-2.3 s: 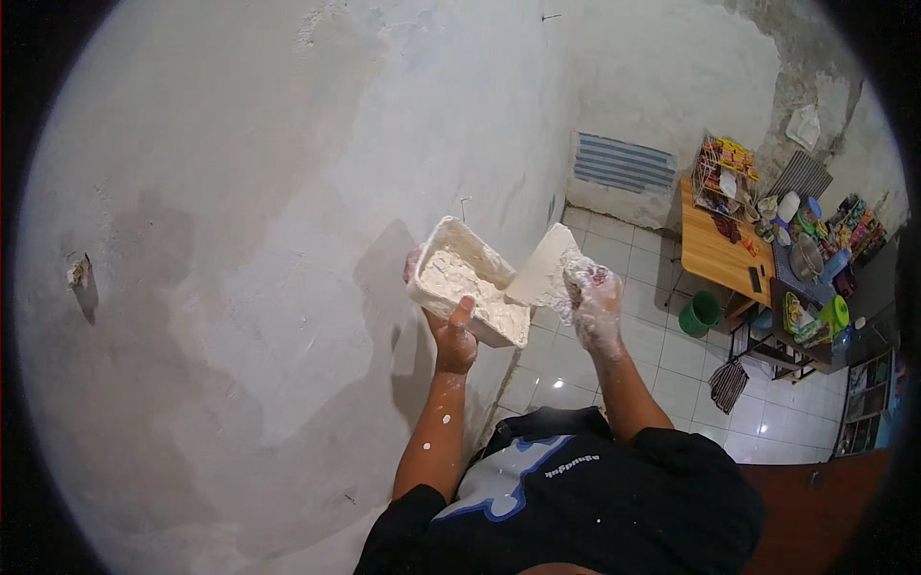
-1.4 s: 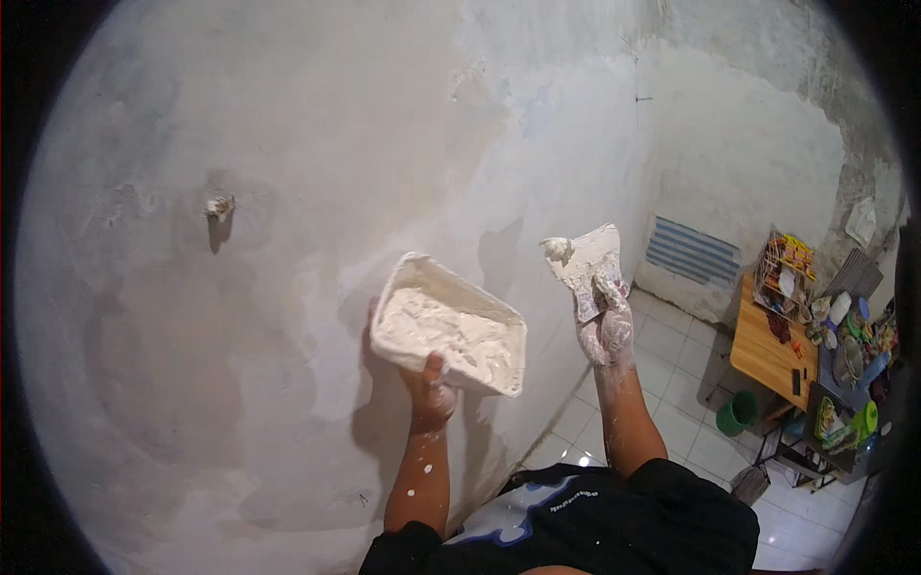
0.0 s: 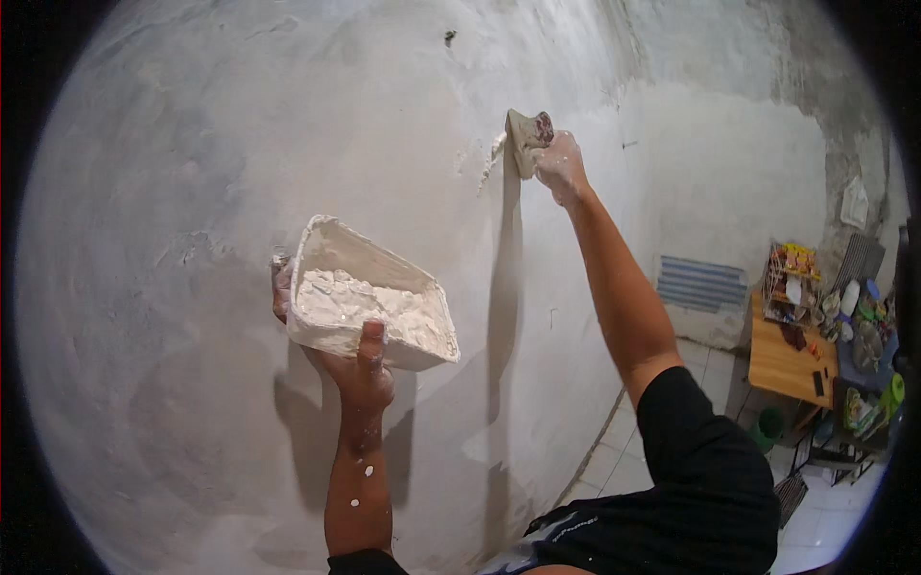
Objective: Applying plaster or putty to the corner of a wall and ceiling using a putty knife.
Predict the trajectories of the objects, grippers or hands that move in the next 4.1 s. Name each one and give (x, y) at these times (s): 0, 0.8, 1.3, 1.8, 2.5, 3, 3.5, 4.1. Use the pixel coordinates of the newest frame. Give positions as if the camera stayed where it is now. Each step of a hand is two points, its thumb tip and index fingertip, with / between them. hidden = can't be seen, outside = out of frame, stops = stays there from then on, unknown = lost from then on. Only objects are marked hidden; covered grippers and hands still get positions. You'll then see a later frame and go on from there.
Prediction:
white plastic tub of putty: (367, 299) (366, 303) (368, 307) (369, 299) (385, 290) (376, 295) (390, 251) (391, 248)
putty knife with red grip: (527, 141) (457, 202) (500, 132) (510, 207) (534, 140) (471, 102) (520, 80) (510, 91)
left hand: (371, 322)/(310, 289) (371, 329)/(307, 298) (361, 334)/(306, 293) (364, 312)/(308, 281) (378, 297)/(306, 278) (384, 297)/(302, 284) (397, 249)/(320, 243) (386, 263)/(324, 248)
right hand: (533, 151)/(533, 155) (485, 220)/(470, 208) (522, 145)/(516, 137) (535, 219)/(521, 210) (548, 156)/(534, 155) (496, 118)/(495, 112) (533, 95)/(533, 92) (525, 113)/(517, 106)

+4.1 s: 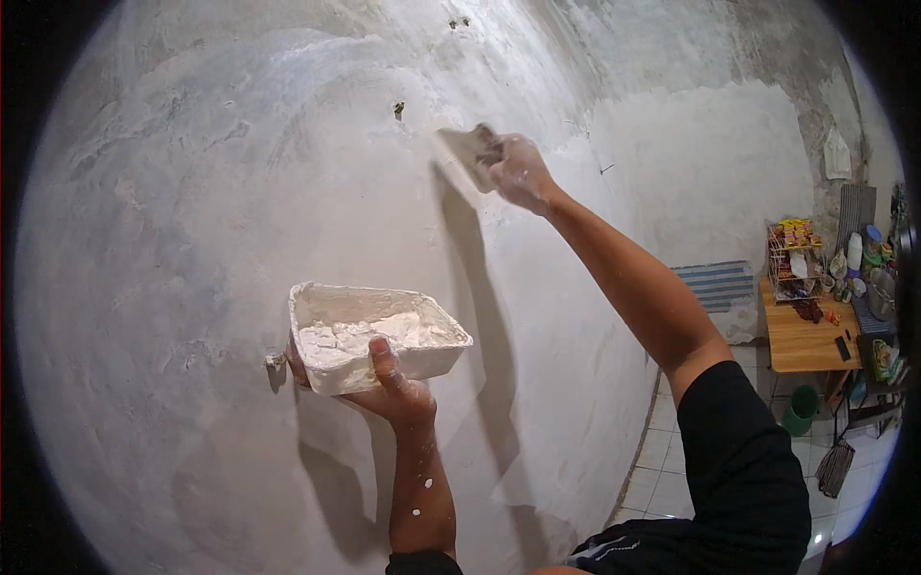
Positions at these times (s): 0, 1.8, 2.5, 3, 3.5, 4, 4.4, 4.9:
white plastic tub of putty: (377, 335) (377, 372) (292, 422) (257, 426) (236, 434) (240, 451) (216, 511) (192, 492)
putty knife with red grip: (471, 152) (437, 150) (372, 141) (344, 266) (288, 360) (280, 402) (261, 400) (238, 350)
left hand: (373, 351)/(316, 341) (370, 388)/(305, 369) (268, 471)/(241, 424) (221, 476)/(217, 429) (213, 465)/(195, 422) (190, 480)/(186, 425) (195, 574)/(152, 508) (197, 535)/(128, 489)
right hand: (490, 172)/(481, 166) (437, 146)/(451, 156) (393, 155)/(387, 152) (367, 291)/(344, 266) (331, 384)/(295, 353) (330, 406)/(290, 399) (331, 396)/(276, 383) (252, 360)/(259, 337)

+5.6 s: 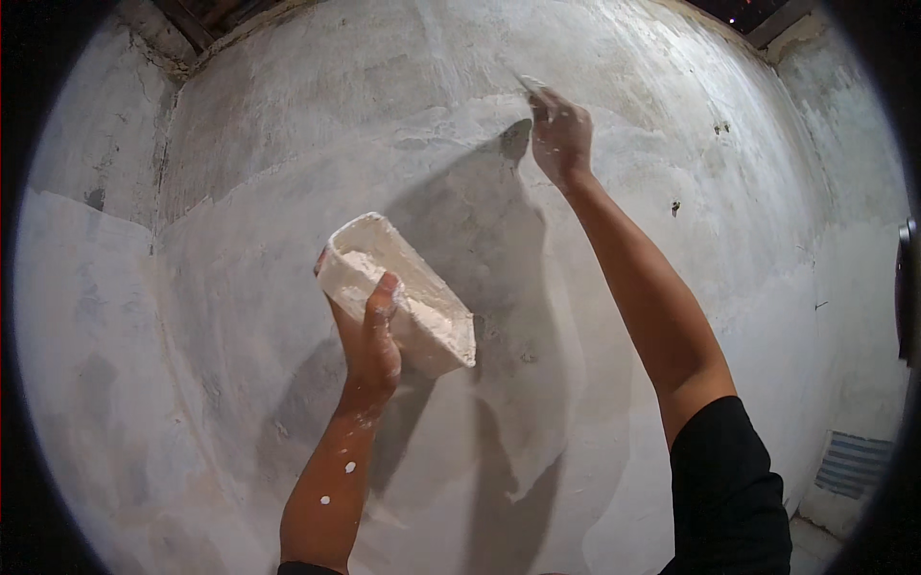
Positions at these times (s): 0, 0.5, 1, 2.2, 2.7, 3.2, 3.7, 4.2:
white plastic tub of putty: (399, 295) (357, 317) (341, 308) (303, 316) (285, 331) (280, 327) (274, 348) (278, 335)
putty knife with red grip: (534, 92) (380, 134) (531, 100) (451, 84) (373, 145) (445, 82) (362, 149) (445, 108)
left hand: (383, 278)/(357, 250) (333, 308)/(310, 290) (319, 301)/(296, 282) (275, 304)/(249, 291) (259, 314)/(231, 305) (256, 307)/(220, 296) (252, 328)/(217, 315) (250, 316)/(223, 309)
right hand: (539, 100)/(532, 87) (410, 139)/(404, 136) (528, 91)/(536, 90) (445, 88)/(452, 87) (324, 133)/(326, 130) (441, 73)/(446, 88) (318, 153)/(318, 143) (448, 104)/(448, 106)

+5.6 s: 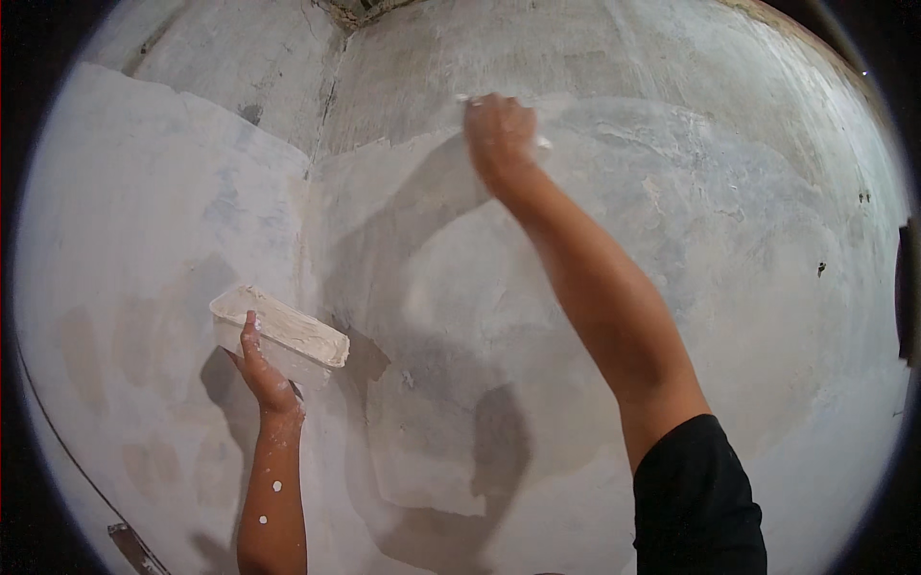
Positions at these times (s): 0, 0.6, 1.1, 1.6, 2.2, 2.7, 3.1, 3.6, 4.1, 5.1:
white plastic tub of putty: (281, 332) (296, 346) (299, 332) (289, 351) (289, 335) (282, 336) (284, 327) (271, 350) (256, 444) (237, 317)
putty knife with red grip: (530, 132) (428, 153) (547, 101) (322, 235) (417, 130) (438, 114) (410, 132) (379, 231) (337, 363) (335, 226)
left hand: (250, 323)/(241, 310) (270, 329)/(256, 314) (265, 320)/(257, 304) (264, 336)/(252, 321) (266, 326)/(247, 309) (261, 325)/(242, 310) (254, 319)/(237, 306) (239, 345)/(242, 332) (218, 439)/(228, 428) (219, 299)/(214, 290)
right hand: (474, 121)/(474, 120) (384, 161)/(385, 150) (542, 92)/(543, 91) (339, 236)/(339, 234) (392, 156)/(394, 157) (401, 129)/(402, 128) (389, 148)/(399, 143) (344, 238)/(342, 236) (347, 370)/(352, 363) (332, 226)/(339, 228)

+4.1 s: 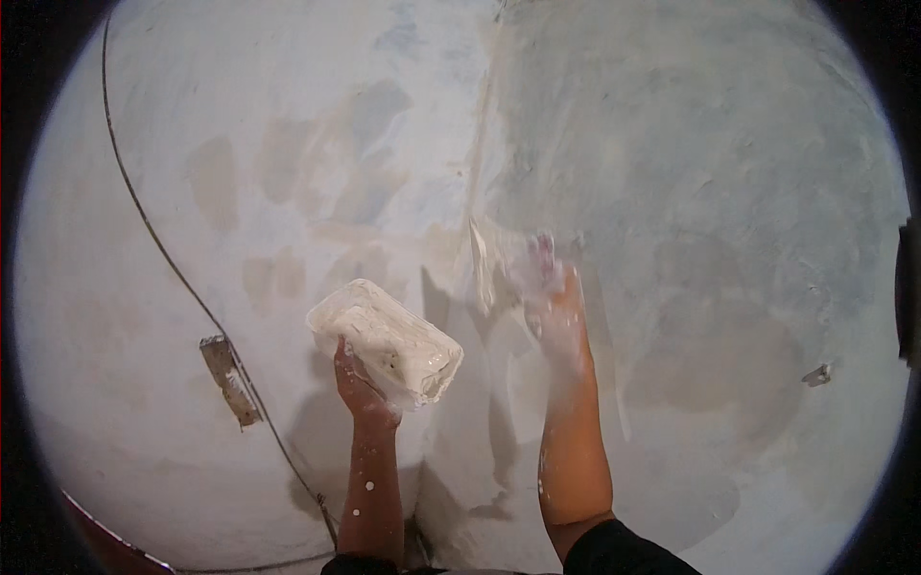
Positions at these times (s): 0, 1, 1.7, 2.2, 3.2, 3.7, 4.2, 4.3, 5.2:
white plastic tub of putty: (386, 342) (388, 184) (382, 193) (380, 189) (407, 181) (432, 197) (303, 163) (303, 164) (326, 174)
putty knife with red grip: (512, 264) (534, 91) (491, 82) (525, 66) (547, 54) (554, 68) (380, 61) (396, 104) outside
left hand: (339, 338)/(355, 317) (365, 164)/(360, 151) (355, 171)/(372, 155) (345, 170)/(365, 155) (378, 153)/(402, 148) (393, 155)/(440, 156) (236, 135)/(278, 104) (234, 136)/(275, 103) (277, 137)/(336, 121)
right hand: (523, 278)/(529, 268) (530, 91)/(538, 94) (497, 72)/(509, 70) (517, 63)/(530, 65) (544, 50)/(555, 58) (552, 58)/(563, 70) (428, 82)/(405, 64) (431, 119)/(407, 104) outside

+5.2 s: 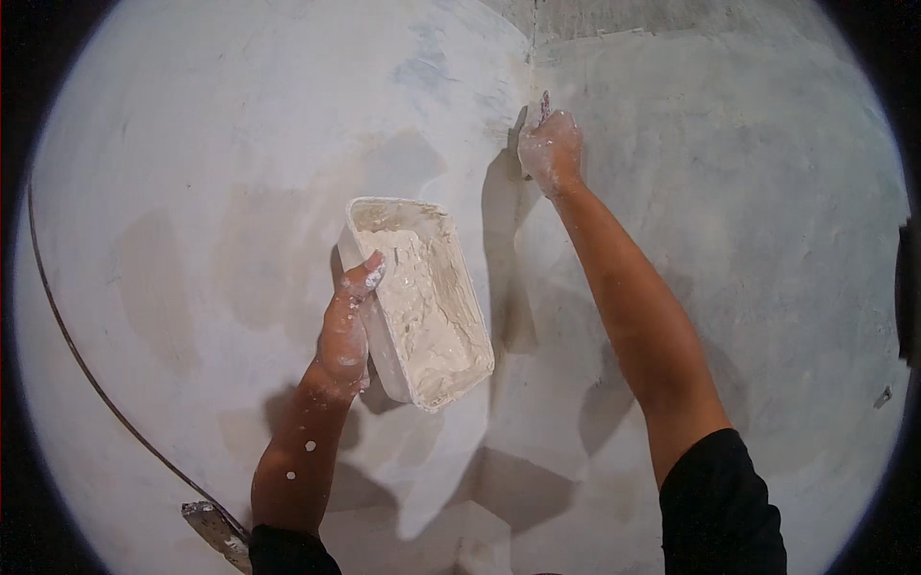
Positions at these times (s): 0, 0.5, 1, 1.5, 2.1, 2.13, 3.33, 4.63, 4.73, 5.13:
white plastic tub of putty: (417, 302) (403, 306) (410, 309) (404, 314) (417, 312) (417, 315) (433, 316) (418, 330) (422, 335) (428, 339)
putty knife with red grip: (537, 129) (511, 106) (547, 130) (474, 135) (553, 346) (553, 348) (499, 368) (573, 364) (547, 366) (503, 351)
left hand: (365, 258)/(393, 240) (338, 266)/(378, 250) (353, 265)/(387, 251) (356, 271)/(394, 263) (367, 266)/(403, 265) (370, 265)/(408, 264) (425, 254)/(407, 245) (381, 294)/(416, 275) (383, 297)/(417, 276) (400, 305)/(433, 282)
right hand: (529, 126)/(543, 129) (531, 106)/(534, 113) (536, 125)/(548, 132) (497, 141)/(499, 134) (552, 379)/(558, 357) (550, 384)/(559, 360) (497, 413)/(503, 397) (559, 387)/(556, 371) (557, 391)/(558, 368) (496, 376)/(507, 368)

